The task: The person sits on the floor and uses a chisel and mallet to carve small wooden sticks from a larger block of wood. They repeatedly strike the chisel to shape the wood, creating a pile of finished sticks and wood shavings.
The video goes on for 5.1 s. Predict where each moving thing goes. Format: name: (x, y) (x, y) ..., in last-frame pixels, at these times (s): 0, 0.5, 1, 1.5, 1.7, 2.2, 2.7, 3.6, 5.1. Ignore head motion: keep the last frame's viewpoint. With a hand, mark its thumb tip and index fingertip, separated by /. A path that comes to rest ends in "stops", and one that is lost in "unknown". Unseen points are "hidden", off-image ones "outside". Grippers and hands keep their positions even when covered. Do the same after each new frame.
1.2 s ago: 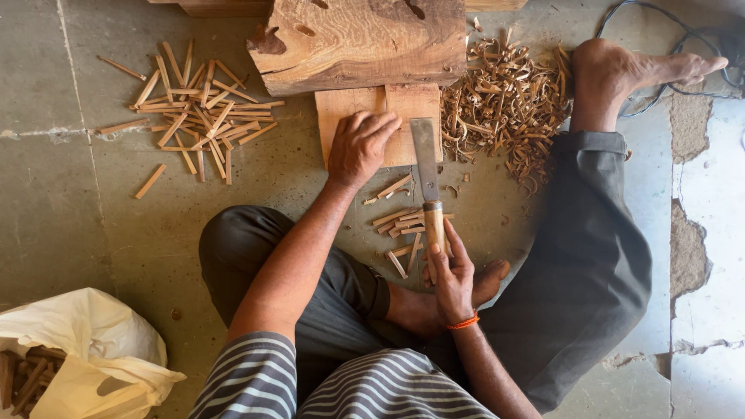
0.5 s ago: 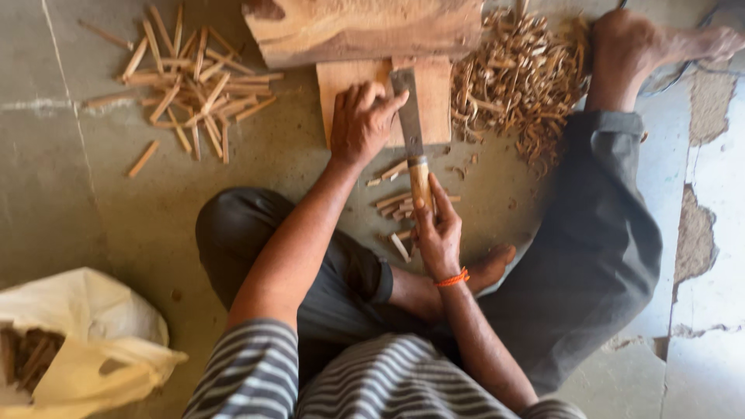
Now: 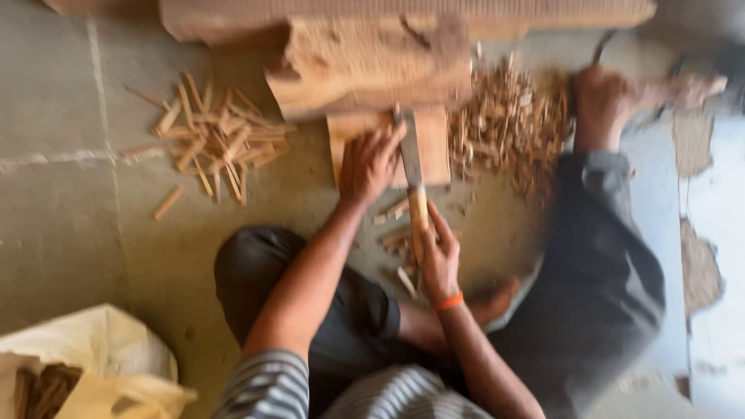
wooden-handled chisel: (416, 186) (439, 201) (425, 202) (416, 175) (420, 183) (410, 167) (442, 218) (561, 226) (460, 213)
small wooden stick: (396, 120) (395, 107) (397, 106) (390, 109) (394, 104) (389, 99) (374, 97) (302, 150) (302, 150)
small wooden stick: (396, 207) (396, 207) (396, 207) (396, 207) (396, 207) (396, 207) (396, 207) (476, 215) (413, 106)
left hand: (397, 139)/(400, 110) (403, 137)/(400, 125) (400, 134)/(401, 129) (396, 139)/(401, 126) (395, 137)/(399, 130) (391, 132)/(395, 121) (355, 106)/(355, 97) (444, 206)/(438, 196) (404, 128)/(400, 124)
right hand: (422, 218)/(425, 195) (446, 249)/(451, 224) (432, 246)/(440, 220) (423, 219)/(428, 195) (427, 226)/(433, 201) (420, 207)/(423, 184) (450, 259)/(450, 238) (557, 270)/(553, 245) (468, 258)/(471, 234)

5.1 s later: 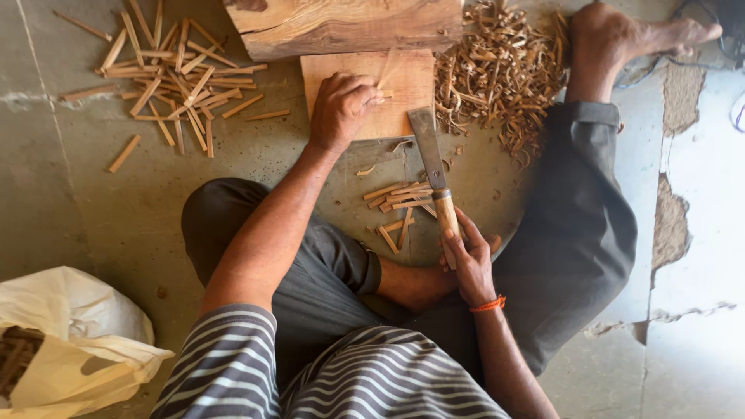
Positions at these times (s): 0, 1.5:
left hand: (380, 100)/(376, 95) (391, 117)/(385, 102)

